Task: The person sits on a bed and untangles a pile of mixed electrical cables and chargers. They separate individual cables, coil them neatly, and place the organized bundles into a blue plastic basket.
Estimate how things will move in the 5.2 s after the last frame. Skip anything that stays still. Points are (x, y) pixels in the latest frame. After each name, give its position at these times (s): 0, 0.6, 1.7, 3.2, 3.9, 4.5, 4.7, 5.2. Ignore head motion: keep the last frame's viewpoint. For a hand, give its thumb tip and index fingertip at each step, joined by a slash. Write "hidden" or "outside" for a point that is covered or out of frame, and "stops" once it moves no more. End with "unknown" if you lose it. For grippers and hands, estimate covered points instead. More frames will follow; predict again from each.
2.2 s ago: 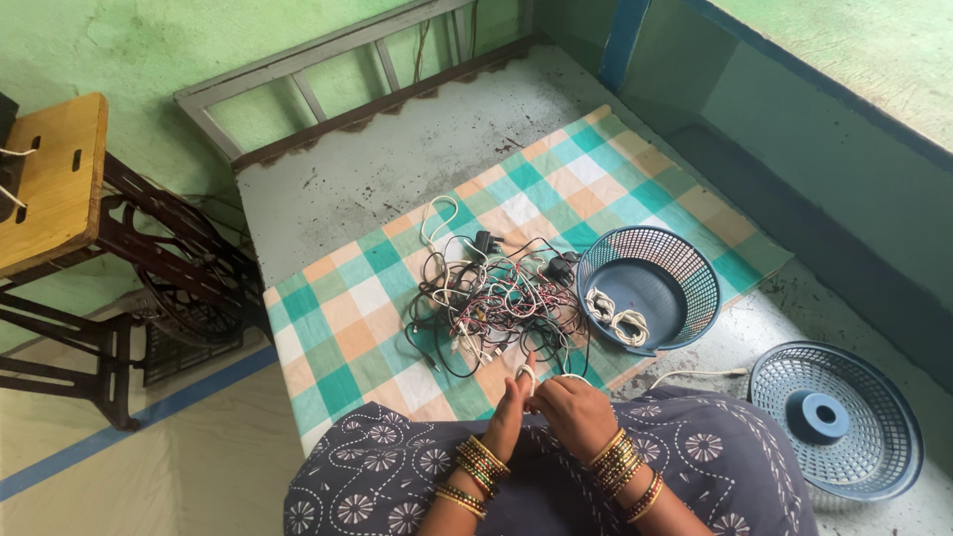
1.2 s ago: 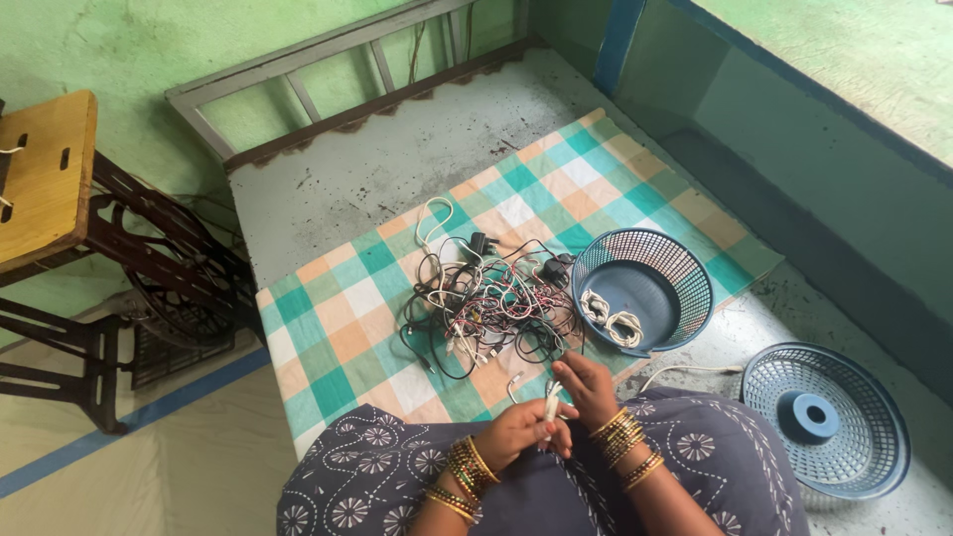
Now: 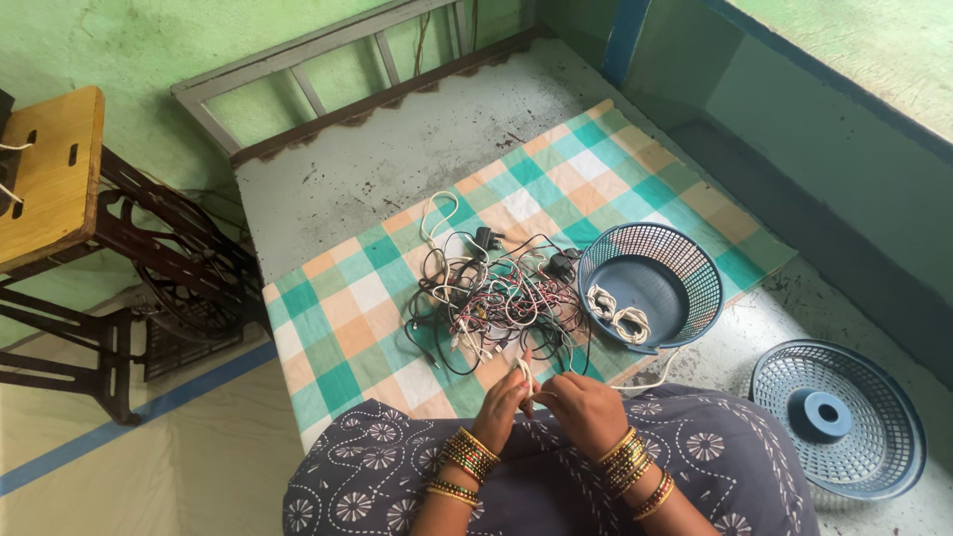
white cable: (529, 381) (530, 383) (550, 401) (547, 391) (548, 386) (542, 383) (530, 382) (529, 379)
left hand: (526, 385)/(535, 356) (528, 398)/(553, 377) (550, 407)/(560, 425) (525, 382)/(534, 404) (535, 394)/(542, 415) (529, 384)/(542, 394) (519, 377)/(524, 395) (520, 377)/(518, 390)
right hand: (540, 396)/(550, 395) (551, 372)/(542, 371) (557, 404)/(568, 391) (557, 370)/(547, 369) (556, 373)/(542, 385) (528, 390)/(522, 398) (522, 417)/(515, 400) (701, 331)/(687, 336)

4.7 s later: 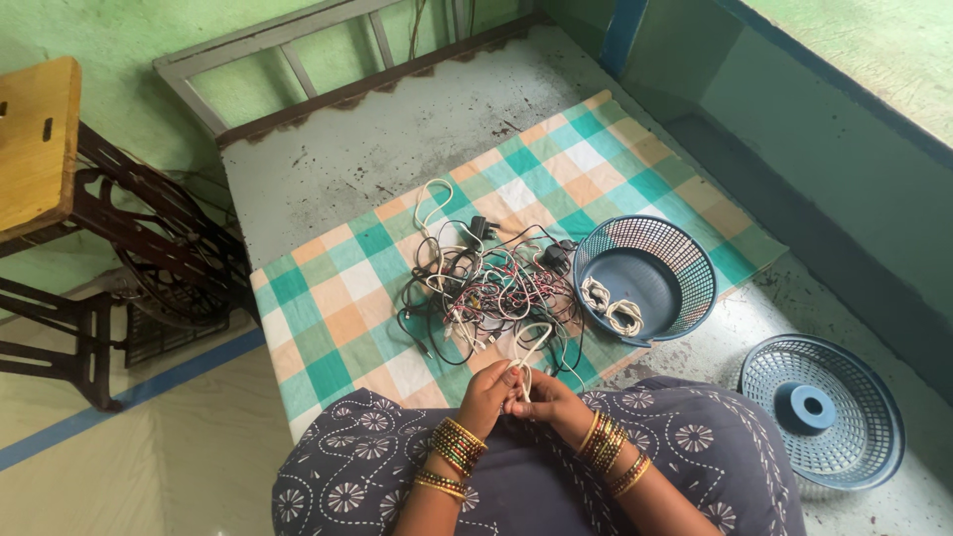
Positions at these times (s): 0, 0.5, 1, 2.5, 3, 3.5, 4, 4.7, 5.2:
white cable: (524, 372) (524, 368) (528, 366) (538, 385) (537, 386) (511, 373) (532, 386) (530, 390) (533, 378)
left hand: (514, 367)/(518, 385) (514, 366)/(513, 380) (535, 378)/(519, 362) (536, 369)/(524, 378) (539, 372)/(522, 379) (504, 352)/(496, 360) (529, 377)/(532, 362) (521, 378)/(516, 373) (521, 367)/(511, 363)
right hand: (516, 406)/(509, 389) (697, 324)/(682, 328) (751, 332)/(733, 331) (549, 369)/(546, 371) (551, 372)/(530, 381) (578, 360)/(570, 368) (686, 315)/(672, 328) (669, 315)/(655, 324) (555, 368)/(550, 360)

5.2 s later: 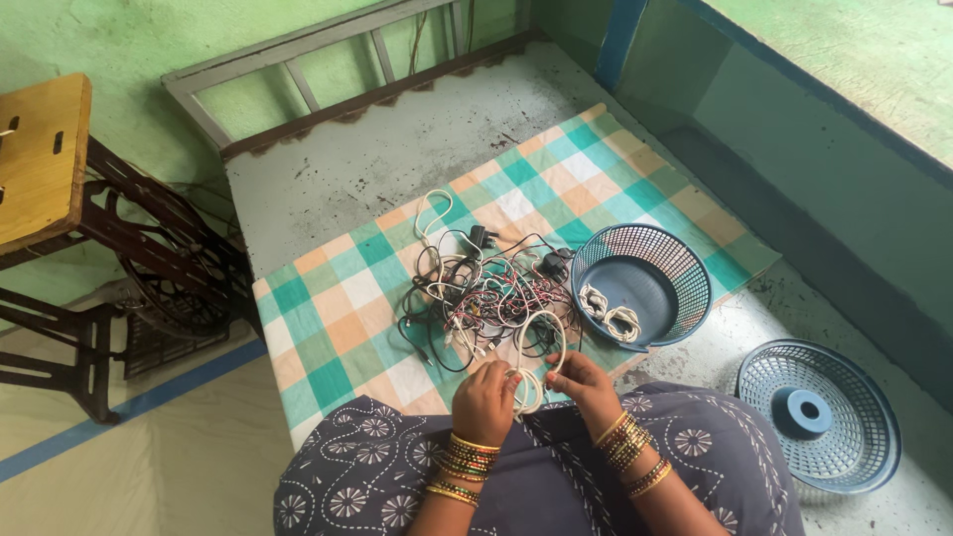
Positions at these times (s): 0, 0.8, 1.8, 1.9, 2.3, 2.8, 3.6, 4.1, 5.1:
white cable: (530, 384) (532, 391) (523, 381) (502, 372) (526, 382) (546, 404) (529, 393) (537, 398) (538, 390)
left hand: (518, 373)/(508, 369) (526, 381)/(517, 372) (514, 370)/(503, 358) (499, 360)/(485, 341) (512, 375)/(516, 360) (527, 408)/(535, 386) (529, 378)/(506, 389) (539, 383)/(518, 391) (532, 391)/(534, 358)
right hand: (552, 375)/(547, 366) (545, 377)/(534, 376) (540, 394)/(535, 383) (576, 374)/(571, 366) (629, 336)/(636, 332) (632, 335)/(638, 330) (561, 378)/(563, 363) (547, 376)/(533, 390) (590, 359)/(595, 355)

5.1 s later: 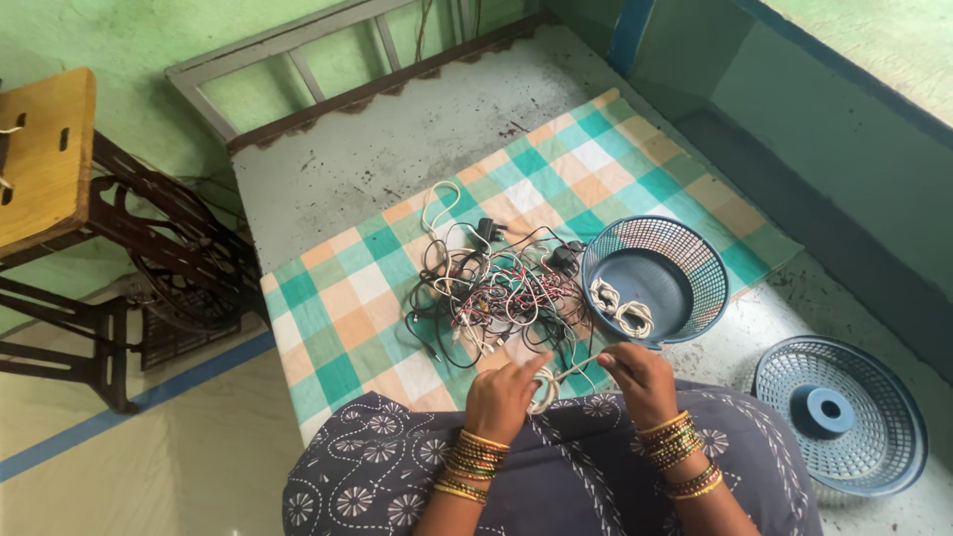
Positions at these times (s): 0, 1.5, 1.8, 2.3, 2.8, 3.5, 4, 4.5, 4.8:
white cable: (545, 389) (533, 389) (535, 390) (528, 381) (558, 364) (553, 384) (552, 388) (547, 383) (609, 324)
left hand: (539, 390)/(541, 356) (529, 374)/(513, 371) (530, 374)/(515, 371) (522, 365)/(505, 367) (524, 386)/(514, 351) (543, 386)/(539, 369) (537, 384)/(535, 369) (543, 384)/(535, 365) (538, 374)/(526, 349)
right hand: (598, 358)/(603, 354) (550, 378)/(543, 381) (557, 373)/(532, 389) (549, 391)/(548, 394) (578, 366)/(580, 363) (568, 366)/(571, 357) (571, 364)/(568, 365) (556, 379)/(561, 369) (620, 322)/(623, 312)

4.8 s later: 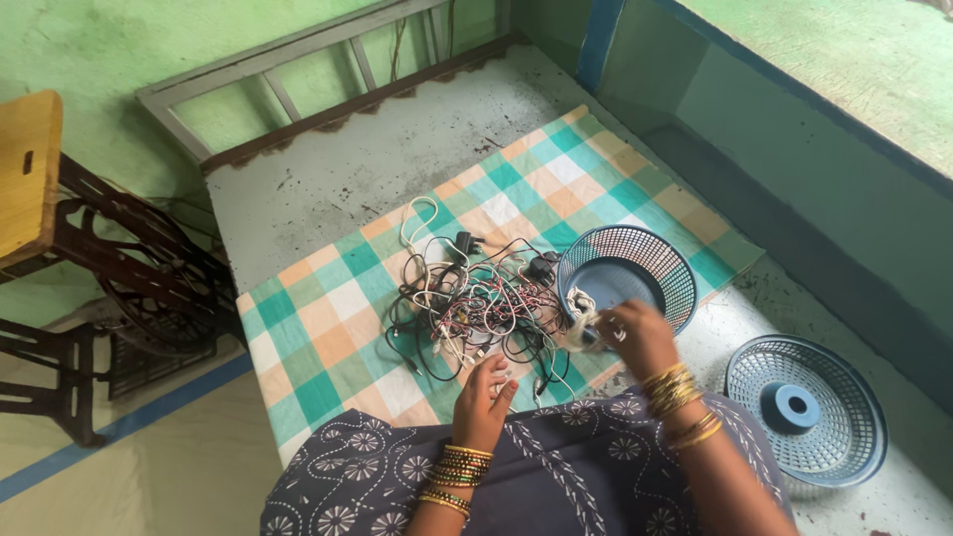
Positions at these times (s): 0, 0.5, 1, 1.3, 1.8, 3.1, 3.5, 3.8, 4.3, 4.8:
white cable: (584, 331) (641, 316) (637, 320) (636, 321) hidden (631, 322) stops
white charging cable: (423, 262) (423, 262) (423, 262) (423, 262) (423, 262) (423, 262) (423, 262) (429, 278) (487, 371) (488, 386)
left hand: (516, 383)/(503, 358) (513, 381)/(512, 370) (511, 382)/(510, 372) (517, 387)/(515, 382) (537, 531)/(544, 515) outside/(590, 534) (474, 363)/(451, 353) (489, 360)/(478, 352) (556, 452)/(557, 440) (474, 358)/(485, 364)
right hand: (595, 328)/(598, 319) (658, 299)/(655, 296) (642, 299)/(643, 298) (634, 320)/(638, 305) (596, 329)/(597, 315) (545, 404)/(540, 393) (526, 406)/(527, 396) (518, 405)/(519, 395) (526, 388)/(520, 395) (496, 425)/(504, 419)

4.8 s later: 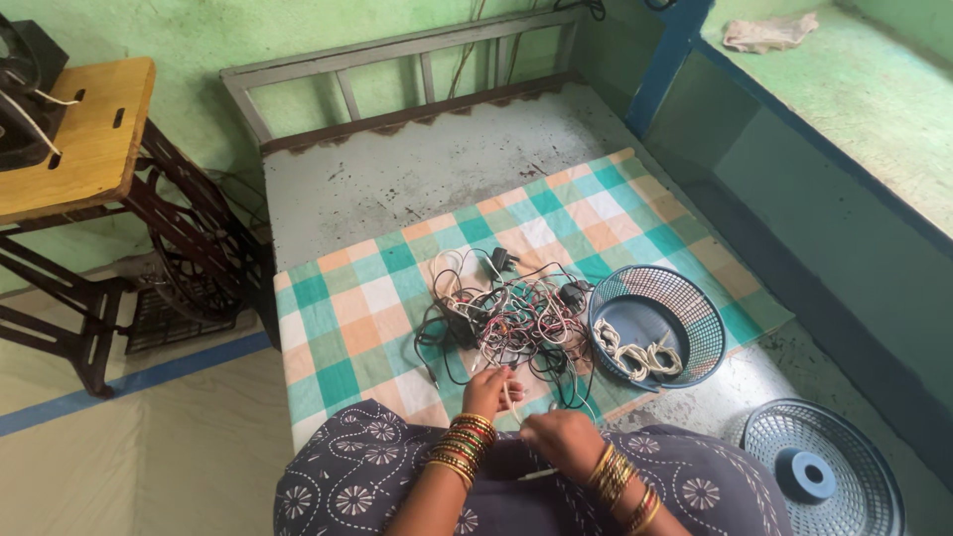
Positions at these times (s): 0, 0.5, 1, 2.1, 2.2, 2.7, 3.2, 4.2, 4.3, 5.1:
white charging cable: (509, 399) (484, 411) (501, 407) (507, 418) (511, 419) (521, 411) (538, 387) (550, 399) (549, 397) (550, 406)
left hand: (503, 368)/(512, 376) (474, 358)/(479, 362) (500, 368)/(511, 376) (489, 366)/(493, 375) (498, 370)/(502, 378) (497, 374)/(504, 388) (495, 366)/(501, 378) (554, 473)/(568, 469) (554, 478)/(557, 476) (547, 413)/(539, 411)
right hand: (525, 434)/(531, 430) (592, 406)/(589, 405) (501, 419)/(497, 405) (573, 406)/(563, 396) (536, 406)/(529, 398) (536, 430)/(537, 441) (602, 402)/(588, 418) (584, 391)/(574, 396) (599, 387)/(586, 395) (569, 405)/(563, 413)

